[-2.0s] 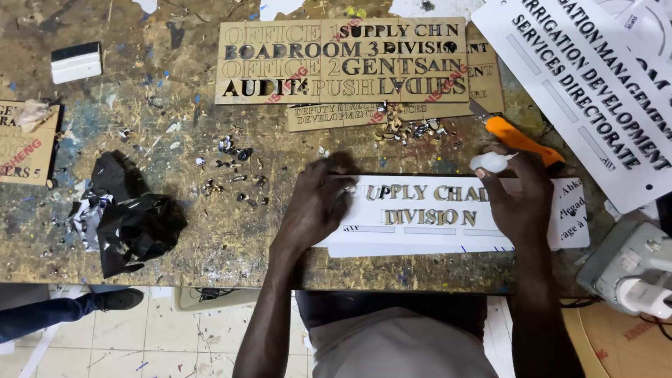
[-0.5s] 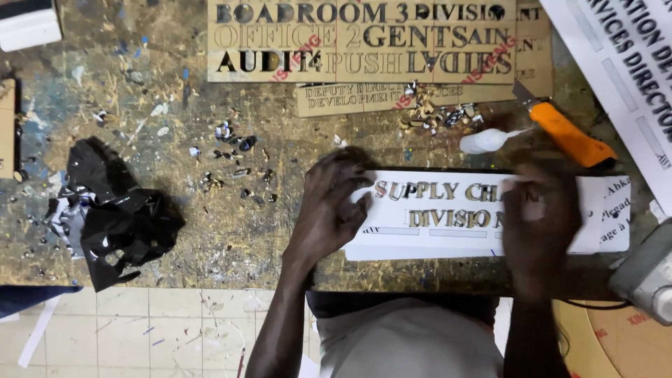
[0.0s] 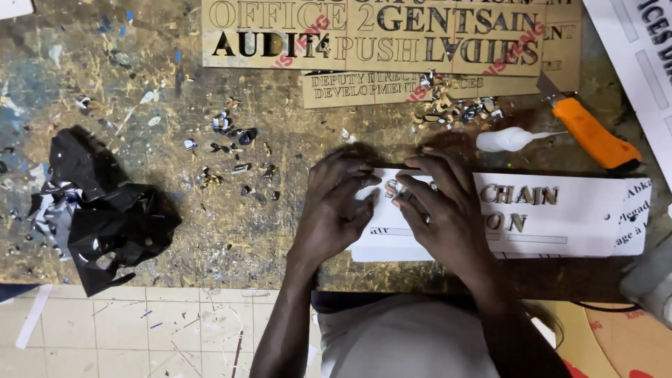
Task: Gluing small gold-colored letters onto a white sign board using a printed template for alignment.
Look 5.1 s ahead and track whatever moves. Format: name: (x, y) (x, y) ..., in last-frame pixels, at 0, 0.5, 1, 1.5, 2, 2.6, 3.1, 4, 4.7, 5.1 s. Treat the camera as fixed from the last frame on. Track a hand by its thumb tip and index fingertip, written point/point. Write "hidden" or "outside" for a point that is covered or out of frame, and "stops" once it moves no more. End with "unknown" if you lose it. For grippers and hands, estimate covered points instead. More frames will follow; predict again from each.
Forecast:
small white glue bottle: (504, 140) (504, 140) (504, 140) (504, 140) (504, 140) (504, 140) (504, 140) (503, 141) (516, 144) (520, 155)
gold letter S: (391, 190) (389, 188) (390, 188) (388, 198) (392, 205) (392, 195) (389, 194) stops
gold letter U: (404, 195) (404, 195) (404, 195) (404, 195) hidden hidden (420, 198) stops
left hand: (378, 195)/(381, 184) (380, 196)/(382, 182) (377, 199)/(373, 189) (383, 204)/(382, 195) (392, 201)/(399, 192) (400, 208)/(394, 184) (392, 208)/(393, 189) (388, 208)/(388, 183) (382, 204)/(385, 180) (382, 200)/(386, 181)
right hand: (399, 197)/(398, 180) (394, 195)/(390, 182) (392, 195)/(393, 179) (389, 209)/(396, 192) (401, 208)/(397, 204) (405, 204)/(405, 189) (444, 213)/(447, 192) (490, 147)/(508, 140) (504, 150)/(524, 123) (507, 165)/(527, 136)

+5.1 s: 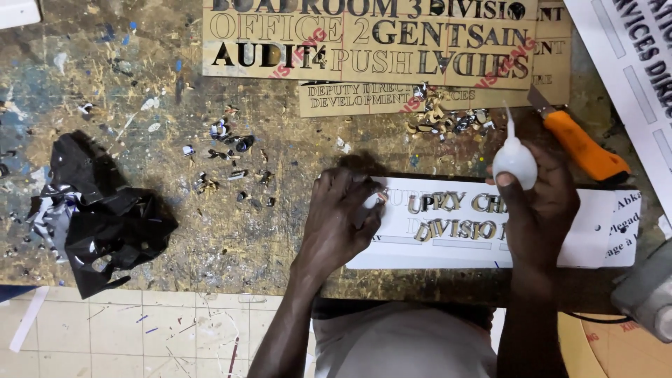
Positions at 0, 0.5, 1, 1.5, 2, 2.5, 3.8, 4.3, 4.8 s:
small white glue bottle: (514, 163) (504, 171) (503, 184) (471, 198) (468, 197) (467, 197) (465, 197) stops
left hand: (378, 205)/(383, 187) (378, 206)/(383, 186) (378, 208)/(382, 186) (371, 207)/(372, 186) stops
right hand: (501, 173)/(521, 145) (491, 183)/(508, 155) (495, 196)/(509, 175) (467, 201)/(471, 185) (465, 202)/(469, 190) (462, 203)/(467, 190) (460, 203)/(466, 190) (459, 200)/(466, 186) (453, 205)/(463, 188)

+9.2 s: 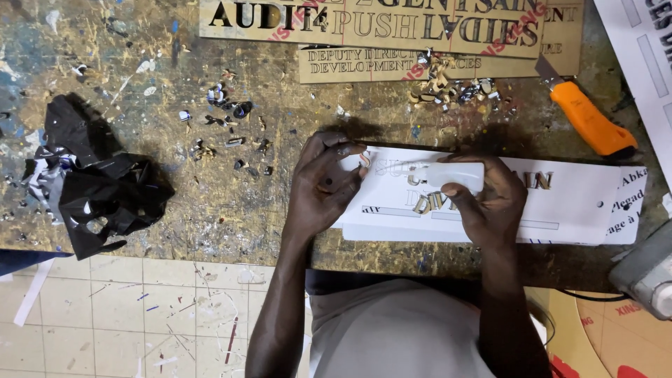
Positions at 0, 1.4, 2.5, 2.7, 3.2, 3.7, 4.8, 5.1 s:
small white glue bottle: (454, 176) (465, 172) (494, 127) stops
gold letter S: (364, 159) (363, 158) (381, 190) (378, 193) (388, 196) (387, 182) (380, 168) (380, 167)
left hand: (362, 169)/(364, 148) (364, 169)/(363, 148) (387, 204)/(377, 185) (384, 207)/(374, 187) (393, 210)/(387, 191) (382, 197)/(373, 169) (364, 170)/(364, 162) (366, 171)/(362, 160)
right hand: (444, 183)/(454, 165) (461, 182)/(471, 161) (485, 142)/(507, 111) (544, 152)/(571, 147) (401, 200)/(390, 181) (401, 188)/(395, 173) (389, 173)/(379, 158) (387, 172)/(379, 157)

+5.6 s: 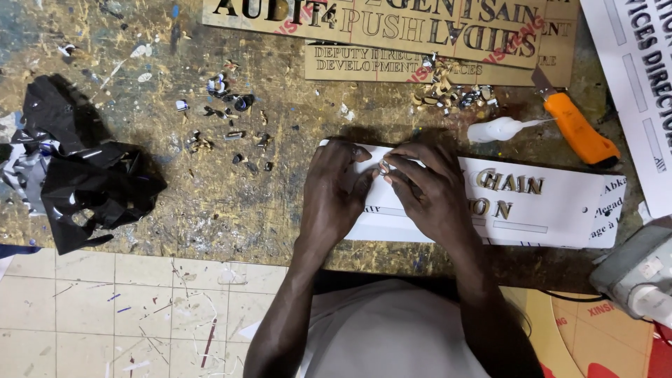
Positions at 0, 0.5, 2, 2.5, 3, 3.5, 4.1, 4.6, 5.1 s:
left hand: (375, 172)/(368, 159) (377, 171)/(367, 159) (366, 166)/(368, 159) (367, 164)/(369, 158) (368, 164)/(370, 158) (373, 169)/(376, 164) (378, 167)/(378, 163) (380, 166)/(378, 161) (388, 165)/(384, 164)
right hand: (390, 174)/(383, 160) (389, 173)/(384, 159) (388, 171)/(382, 157) (388, 172)/(382, 157) (387, 172)/(383, 157) (388, 172)/(383, 157) (388, 172)/(384, 159) (389, 172)/(384, 159) (408, 173)/(402, 152)

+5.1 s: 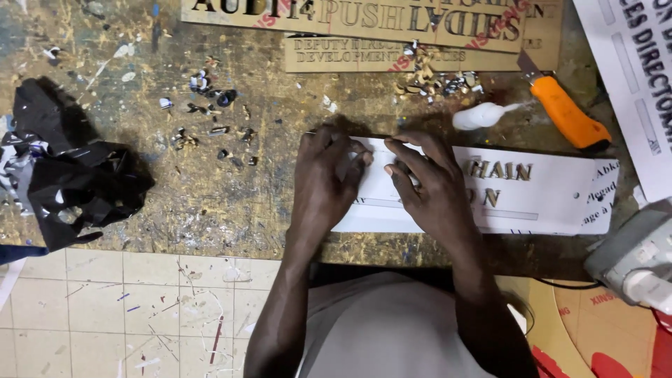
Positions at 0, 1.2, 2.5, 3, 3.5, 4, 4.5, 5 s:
left hand: (369, 156)/(366, 155) (347, 152)/(355, 146) (343, 151)/(353, 144) (345, 150)/(354, 143) (346, 150)/(354, 143) (345, 149)/(354, 143) (346, 156)/(357, 144) (357, 178)/(355, 149)
right hand: (390, 163)/(383, 142) (368, 162)/(364, 147) (367, 162)/(364, 146) (366, 162)/(365, 147) (367, 162)/(364, 146) (371, 173)/(365, 146) (377, 172)/(373, 146) (391, 183)/(395, 163)

